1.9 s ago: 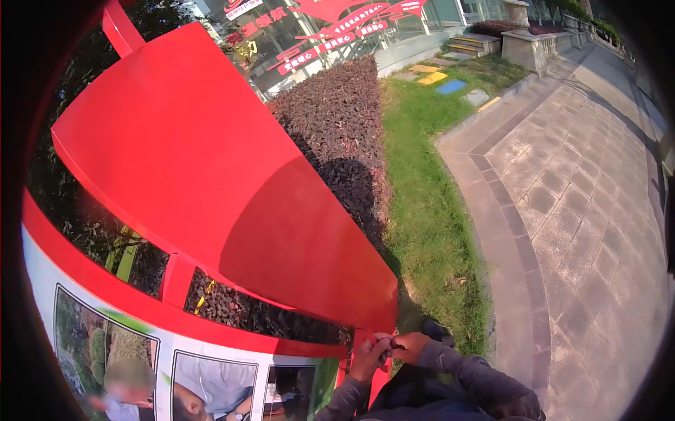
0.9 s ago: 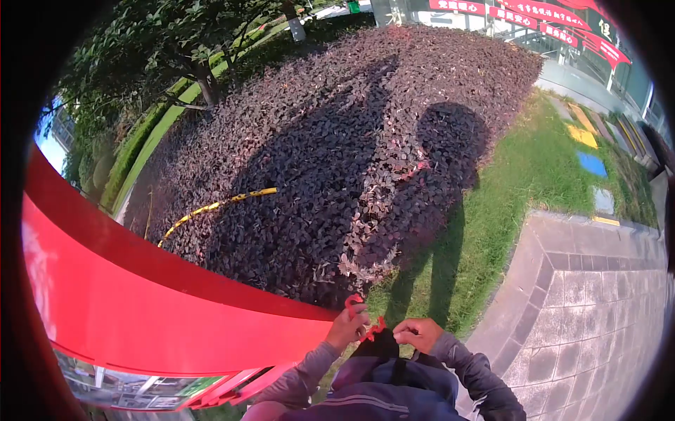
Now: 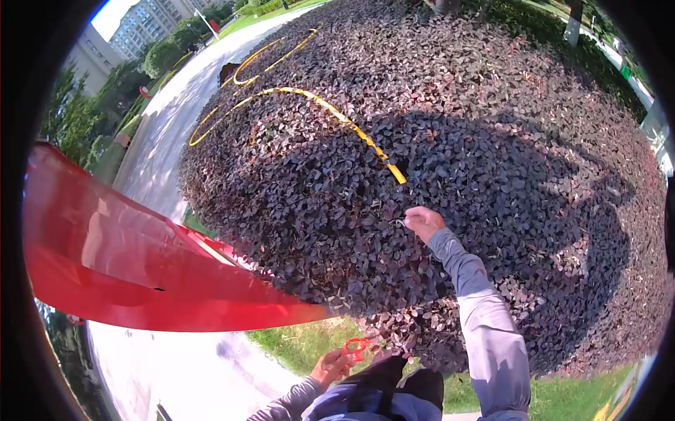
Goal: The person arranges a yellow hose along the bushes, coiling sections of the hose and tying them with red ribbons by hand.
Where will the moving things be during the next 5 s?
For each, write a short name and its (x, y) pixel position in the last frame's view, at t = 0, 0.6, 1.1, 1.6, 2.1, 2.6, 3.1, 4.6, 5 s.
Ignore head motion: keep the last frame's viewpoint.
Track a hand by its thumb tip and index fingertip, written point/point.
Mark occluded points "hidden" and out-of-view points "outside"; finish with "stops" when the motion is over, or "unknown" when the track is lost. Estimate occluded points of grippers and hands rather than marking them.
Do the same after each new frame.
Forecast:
yellow hose: (295, 92) (300, 98) (277, 157) (508, 210) (614, 248) (622, 313) (604, 359) hidden hidden
red ribbon: (356, 347) (371, 392) (376, 328) (476, 262) (573, 314) (553, 316) hidden hidden hidden
left hand: (349, 357)/(353, 354) (368, 398)/(372, 395) (374, 267)/(387, 273) (540, 258)/(541, 262) (560, 249)/(558, 251) (544, 249)/(543, 256) (574, 243)/(574, 253) unknown
right hand: (405, 222)/(407, 215) (385, 184)/(391, 184) (492, 359)/(487, 356) (593, 367)/(595, 356) (627, 368)/(628, 361) unknown

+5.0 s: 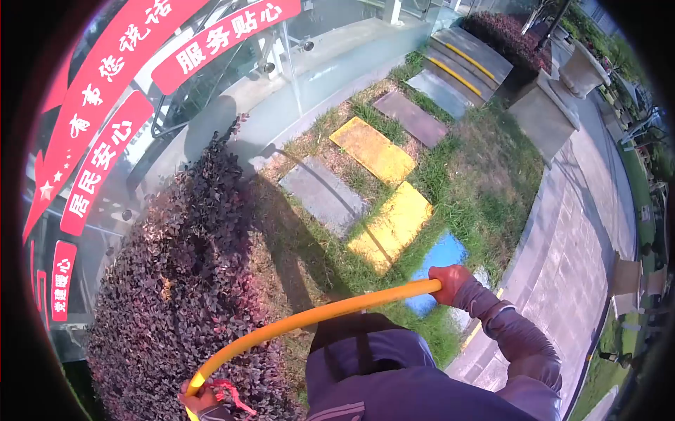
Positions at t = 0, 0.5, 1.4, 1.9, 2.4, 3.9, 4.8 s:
yellow hose: (301, 319) (374, 130) (482, 47) (495, 23) outside (483, 115) (483, 115)
red ribbon: (230, 394) (280, 155) (451, 28) (469, 7) (481, 2) (503, 123) (534, 149)
left hand: (176, 392)/(183, 384) (224, 136)/(240, 126) (429, 5)/(437, 8) outside outside (518, 127)/(520, 131) (536, 156)/(535, 164)
right hand: (431, 288)/(434, 283) (485, 141)/(490, 143) (521, 80)/(524, 87) (528, 56)/(534, 64) (543, 20)/(546, 23) (488, 62)/(485, 62) (494, 116)/(490, 118)

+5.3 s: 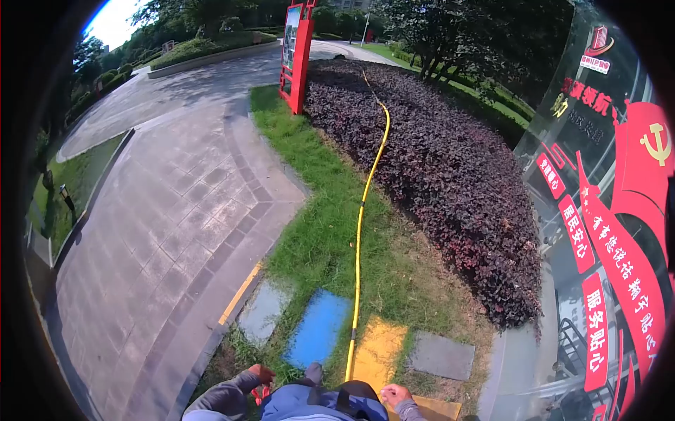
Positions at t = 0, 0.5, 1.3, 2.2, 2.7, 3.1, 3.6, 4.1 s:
yellow hose: (362, 210) (362, 210) (362, 210) (379, 98) (387, 107) (395, 116) (405, 128) (422, 152)
red ribbon: (260, 390) (279, 285) (278, 199) (324, 119) hidden hidden hidden (420, 121)
left hand: (270, 380)/(273, 378) (273, 288)/(277, 288) (286, 190)/(287, 192) (325, 115)/(325, 119) unknown
right hand: (382, 391)/(383, 391) (366, 278)/(366, 279) (360, 156)/(360, 158) (377, 121)/(379, 123) unknown

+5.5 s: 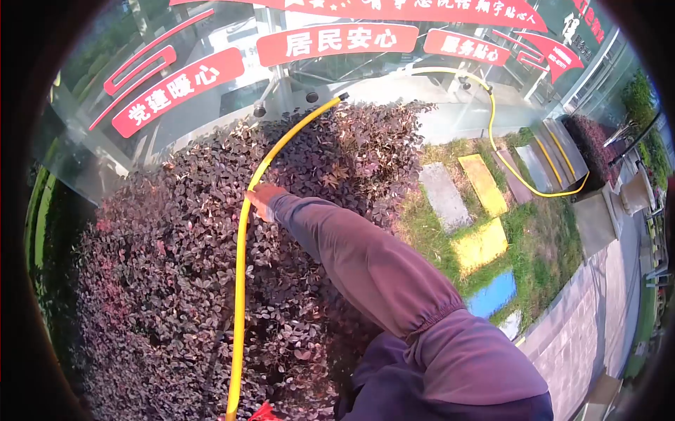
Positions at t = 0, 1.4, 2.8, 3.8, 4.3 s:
yellow hose: hidden (331, 358) outside hidden hidden
red ribbon: hidden (326, 333) outside outside outside

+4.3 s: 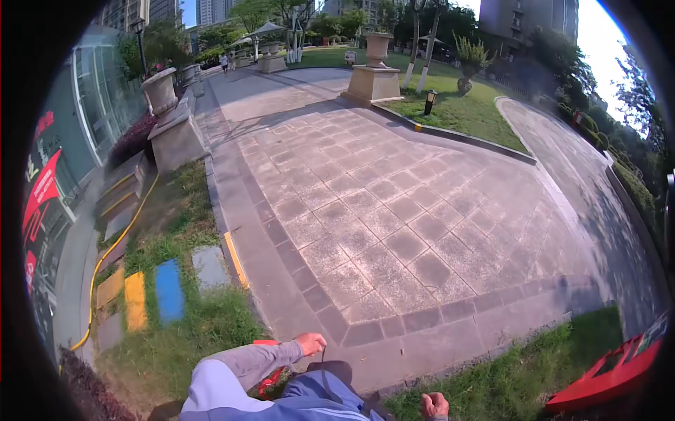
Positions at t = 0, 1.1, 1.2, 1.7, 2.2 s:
left hand: (315, 359)/(319, 356) (601, 402)/(596, 406) (604, 404)/(598, 407) unknown

